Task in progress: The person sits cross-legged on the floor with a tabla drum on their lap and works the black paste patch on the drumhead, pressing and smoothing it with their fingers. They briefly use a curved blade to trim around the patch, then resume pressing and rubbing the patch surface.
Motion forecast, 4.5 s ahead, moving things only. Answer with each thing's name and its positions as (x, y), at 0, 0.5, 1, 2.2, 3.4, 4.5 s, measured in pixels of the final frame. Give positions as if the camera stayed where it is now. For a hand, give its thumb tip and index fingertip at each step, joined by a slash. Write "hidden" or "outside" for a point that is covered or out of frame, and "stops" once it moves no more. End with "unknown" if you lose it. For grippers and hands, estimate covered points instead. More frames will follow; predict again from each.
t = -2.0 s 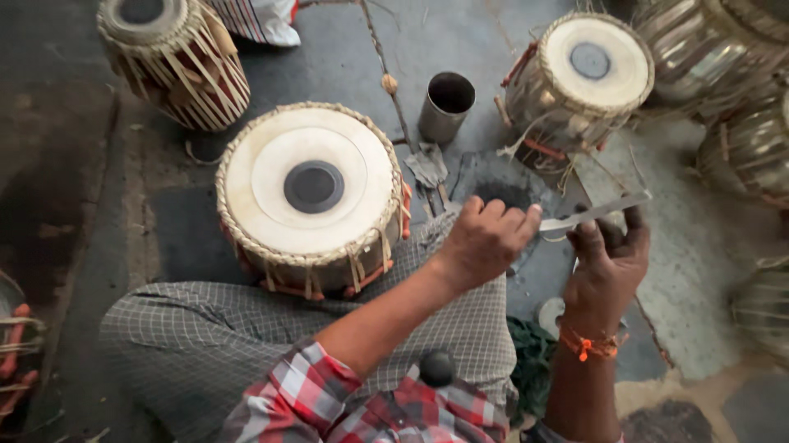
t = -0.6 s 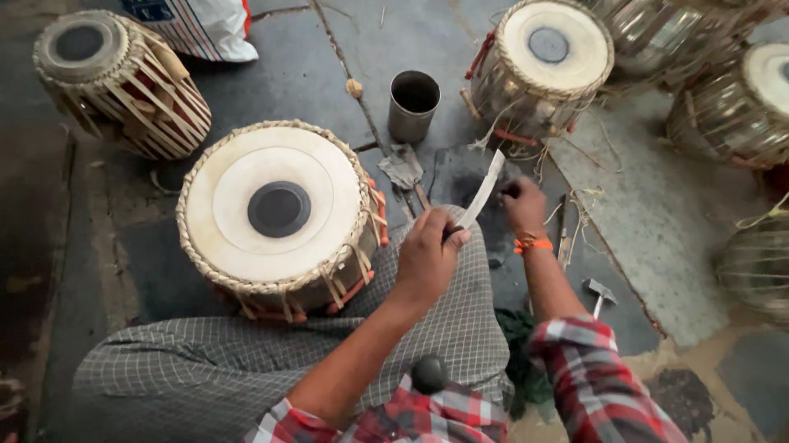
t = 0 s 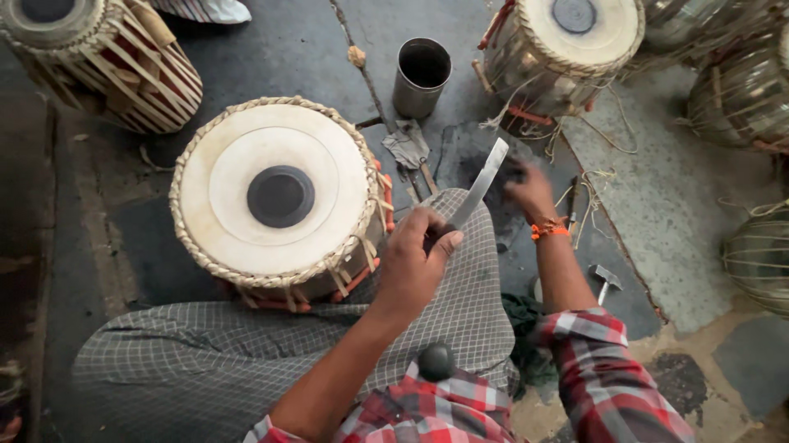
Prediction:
curved metal blade: (478, 190) (402, 211) (319, 185) (321, 228) (518, 193) (463, 195)
left hand: (460, 233)/(440, 230) (382, 250)/(364, 228) (257, 235)/(248, 219) (252, 266)/(266, 232) (472, 256)/(468, 246) (439, 253)/(436, 243)
right hand: (505, 176)/(510, 158) (464, 187)/(475, 147) (380, 194)/(379, 185) (383, 256)/(368, 233) (500, 223)/(497, 222) (524, 189)/(535, 187)

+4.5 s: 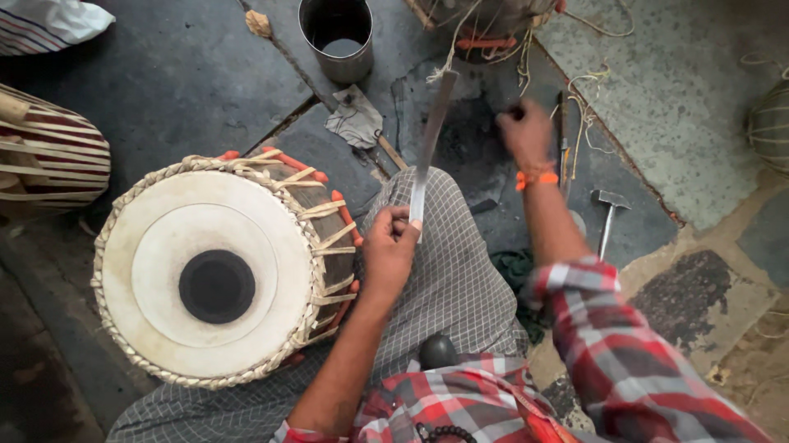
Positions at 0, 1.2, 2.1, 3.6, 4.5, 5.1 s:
tabla drum with cream head and black patch: (218, 269) (218, 269) (277, 232) (274, 238) (279, 233) (271, 241)
black cloth piece: hidden (454, 120) (393, 143) stops
left hand: (419, 223)/(414, 213) (417, 291)/(414, 265) (200, 199)/(167, 166) (205, 202)/(165, 164) (201, 213)/(143, 197) (202, 213)/(169, 171)
right hand: (499, 109)/(511, 101) (491, 144)/(499, 120) (297, 337)/(259, 260) (295, 344)/(254, 257) (319, 253)/(278, 200) (289, 321)/(244, 245)

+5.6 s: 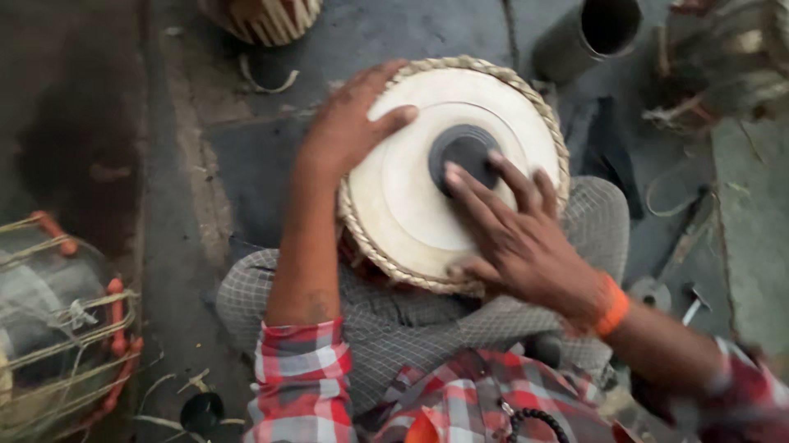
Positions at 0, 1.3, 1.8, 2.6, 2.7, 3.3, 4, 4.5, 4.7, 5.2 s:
left hand: (411, 114)/(398, 64) (421, 118)/(407, 62) (406, 117)/(377, 79) (420, 112)/(408, 56) (419, 113)/(407, 59) (418, 112)/(396, 50) (419, 121)/(405, 62) (408, 119)/(369, 73) (420, 110)/(403, 44) (420, 112)/(405, 51)
right hand: (455, 262)/(461, 168) (457, 264)/(462, 169) (486, 231)/(498, 164) (445, 271)/(448, 178) (440, 251)/(445, 164) (488, 230)/(489, 158) (436, 262)/(443, 172) (484, 233)/(491, 166) (477, 267)/(470, 182) (445, 280)/(455, 185)

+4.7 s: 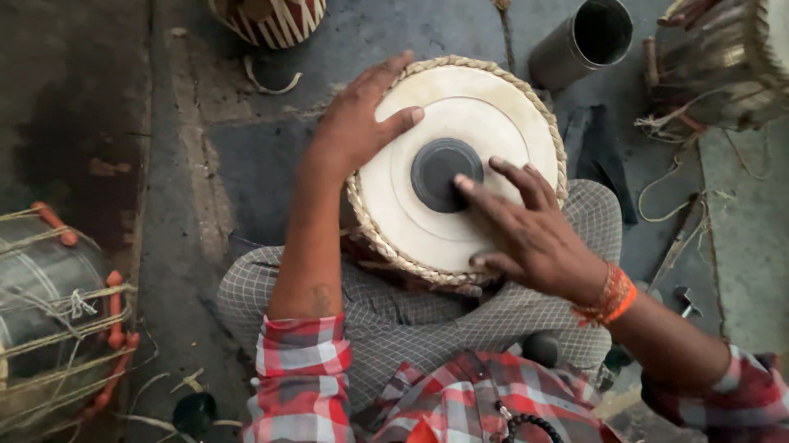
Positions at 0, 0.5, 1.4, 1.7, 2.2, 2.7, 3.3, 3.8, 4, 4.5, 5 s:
right hand: (475, 266)/(468, 182) (443, 277)/(454, 184) (491, 235)/(489, 167) (452, 275)/(449, 185) (450, 278)/(459, 188) (443, 276)/(446, 187) (448, 279)/(462, 195) (492, 236)/(487, 174) (457, 266)/(459, 180) (455, 264)/(469, 178) (499, 230)/(504, 160)

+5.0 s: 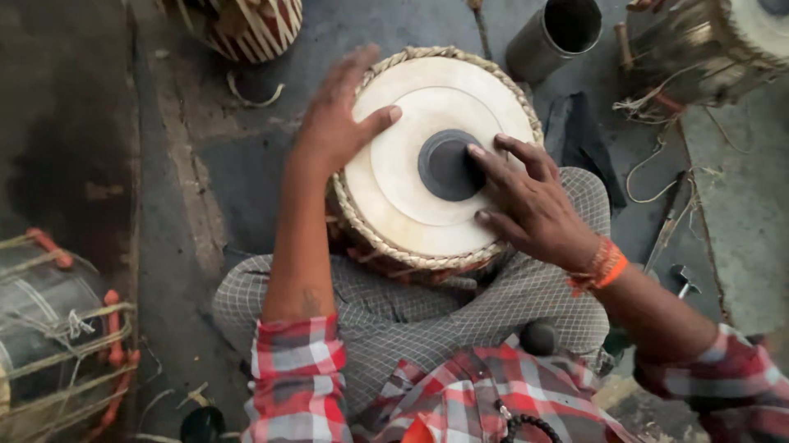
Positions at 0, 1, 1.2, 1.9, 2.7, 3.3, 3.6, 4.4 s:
left hand: (398, 112)/(365, 44) (395, 116)/(372, 59) (395, 117)/(374, 60) (395, 120)/(375, 58) (393, 117)/(374, 61) (394, 121)/(379, 65) (392, 126)/(378, 70) (379, 129)/(350, 89)
right hand: (484, 223)/(481, 153) (439, 264)/(447, 173) (442, 239)/(458, 157) (468, 250)/(459, 170) (445, 250)/(459, 167) (471, 245)/(461, 170) (444, 229)/(447, 150) (471, 220)/(475, 155)

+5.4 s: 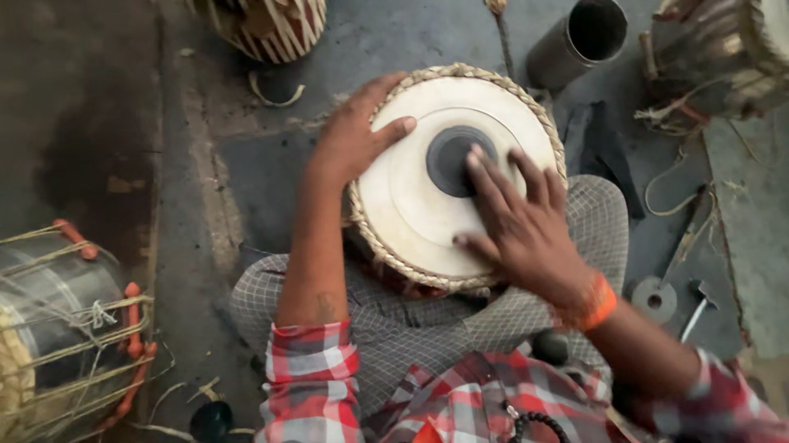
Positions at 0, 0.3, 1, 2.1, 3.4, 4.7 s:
tabla drum with cream head and black patch: (455, 181) (455, 178) (462, 178) (464, 177) (462, 175) (455, 150)
left hand: (411, 124)/(398, 73) (406, 130)/(381, 81) (420, 126)/(407, 72) (417, 128)/(404, 71) (418, 118)/(404, 65) (386, 132)/(345, 108)
right hand: (452, 237)/(469, 158) (484, 233)/(494, 167) (448, 239)/(456, 153) (455, 264)/(446, 185) (480, 260)/(476, 181) (425, 251)/(432, 169)

